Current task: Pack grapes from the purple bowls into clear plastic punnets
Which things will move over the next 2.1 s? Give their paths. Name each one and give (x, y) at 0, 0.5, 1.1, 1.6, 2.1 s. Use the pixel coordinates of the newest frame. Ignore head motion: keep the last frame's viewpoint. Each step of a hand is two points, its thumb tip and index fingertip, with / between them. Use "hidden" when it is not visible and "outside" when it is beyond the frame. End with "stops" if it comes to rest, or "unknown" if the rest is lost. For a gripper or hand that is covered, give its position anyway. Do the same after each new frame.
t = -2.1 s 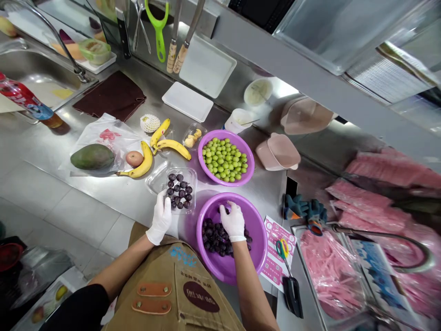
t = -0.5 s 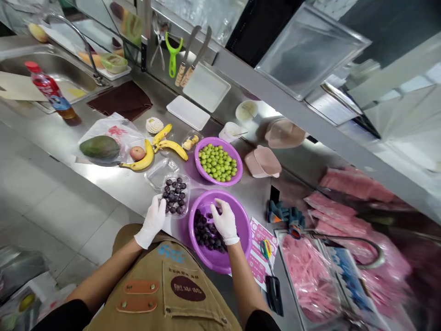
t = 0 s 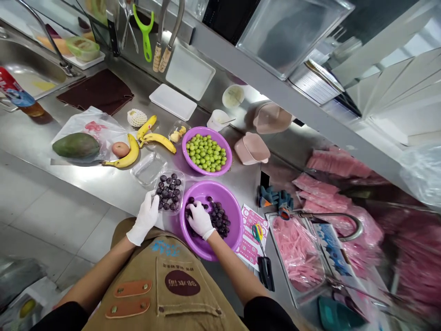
clear punnet of dark grapes: (169, 192) (168, 191) (168, 190) (161, 200) (86, 258)
few dark grapes: (189, 211) (202, 192) (187, 183) (198, 204) hidden
left hand: (156, 195)/(159, 193) (156, 195)/(159, 193) (155, 194)/(157, 192) (147, 206)/(151, 203) unknown
right hand: (188, 213)/(186, 208) (195, 189)/(195, 187) (183, 179)/(187, 189) (197, 199)/(200, 211) (105, 238)/(98, 235)

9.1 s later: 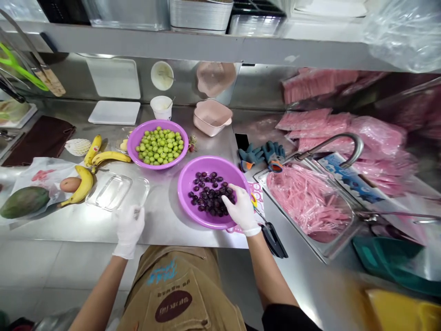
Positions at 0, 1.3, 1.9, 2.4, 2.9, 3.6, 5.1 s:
handful of green grapes: hidden (157, 152) (153, 153) (137, 166) (142, 205) (147, 203) (150, 206)
right hand: (225, 197)/(228, 186) (158, 162)/(155, 148) (154, 158)/(151, 154) (137, 174)/(137, 169) (139, 206)/(137, 201) (150, 198)/(147, 197) (178, 169)/(176, 167)

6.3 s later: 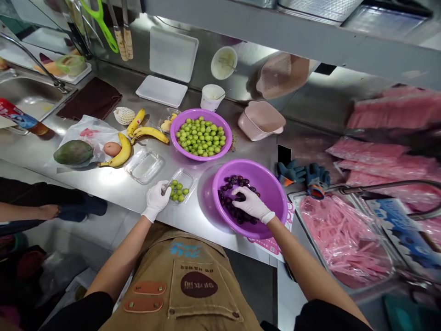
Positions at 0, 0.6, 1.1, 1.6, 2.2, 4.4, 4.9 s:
clear plastic punnet: (181, 187) (180, 187) (182, 186) (182, 186) (186, 184) (168, 192) (170, 201)
handful of green grapes: (178, 191) (178, 191) (178, 191) (178, 191) hidden (166, 197) (170, 207)
handful of dark grapes: (238, 197) (184, 180) (186, 180) (186, 180) (186, 180) (171, 182) (173, 190)
left hand: (168, 189)/(167, 184) (168, 187)/(169, 184) (170, 187)/(169, 180) (179, 175)/(180, 172) (189, 188)/(191, 176) unknown
right hand: (235, 201)/(232, 196) (184, 185)/(177, 177) (222, 187)/(218, 181) (249, 207)/(247, 201) (246, 207)/(243, 202) (172, 199)/(175, 190) (178, 208)/(177, 197)

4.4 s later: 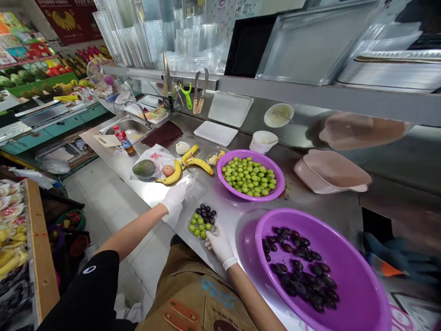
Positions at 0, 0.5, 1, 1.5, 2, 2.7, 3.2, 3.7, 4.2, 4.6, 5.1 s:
clear plastic punnet: (203, 222) (203, 233) (196, 229) (180, 193) (170, 195) stops
clear plastic punnet: (186, 184) (189, 184) (193, 184) (196, 184) (205, 218) (210, 217) (214, 216) (215, 216) (215, 218) (214, 215) (211, 212)
handful of green grapes: (199, 227) (201, 239) (193, 234) (174, 195) (166, 198) stops
handful of dark grapes: (206, 213) (206, 222) (200, 219) (185, 188) (175, 189) stops
handful of green grapes: hidden hidden hidden hidden hidden hidden hidden (246, 189) (241, 186) (248, 184) (223, 212)
right hand: (206, 231)/(209, 223) (210, 244)/(211, 232) (199, 237)/(203, 230) (185, 208)/(188, 206) (316, 277)/(313, 272) (276, 280)/(293, 259) (292, 280)/(288, 269) (241, 191)/(246, 177) (237, 188)/(236, 178) (244, 182)/(241, 179) (216, 206)/(215, 204)

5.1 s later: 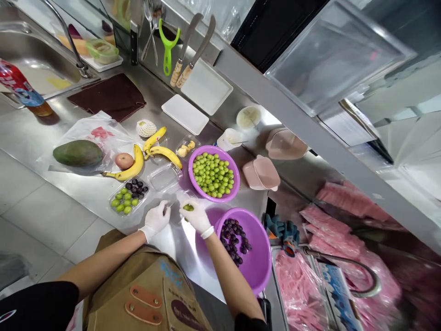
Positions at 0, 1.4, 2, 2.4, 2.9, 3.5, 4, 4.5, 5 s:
clear plastic punnet: (176, 207) (181, 204) (179, 206) (178, 206) (177, 207) (177, 207) (179, 206) (188, 202) (188, 202)
handful of green grapes: (188, 208) (176, 209) (176, 209) (176, 209) (176, 209) (176, 209) (176, 209) hidden hidden
few green grapes: hidden (207, 178) (215, 177) (179, 201) (179, 202) (181, 204) (181, 204) hidden hidden
handful of dark grapes: hidden hidden hidden hidden hidden hidden hidden (230, 240) (228, 230)
left hand: (168, 208)/(168, 203) (168, 206)/(168, 203) (168, 206)/(167, 203) (167, 206)/(168, 202) (167, 206)/(167, 203) (167, 206)/(167, 202) (167, 207)/(166, 202) (189, 224)/(197, 210) (194, 222)/(196, 208)
right hand: (184, 206)/(183, 204) (203, 180)/(205, 175) (207, 177)/(207, 176) (181, 198)/(179, 198) (180, 206)/(177, 202) (182, 197)/(178, 198) (239, 228)/(236, 225) (225, 234)/(238, 225) (224, 232)/(228, 225)

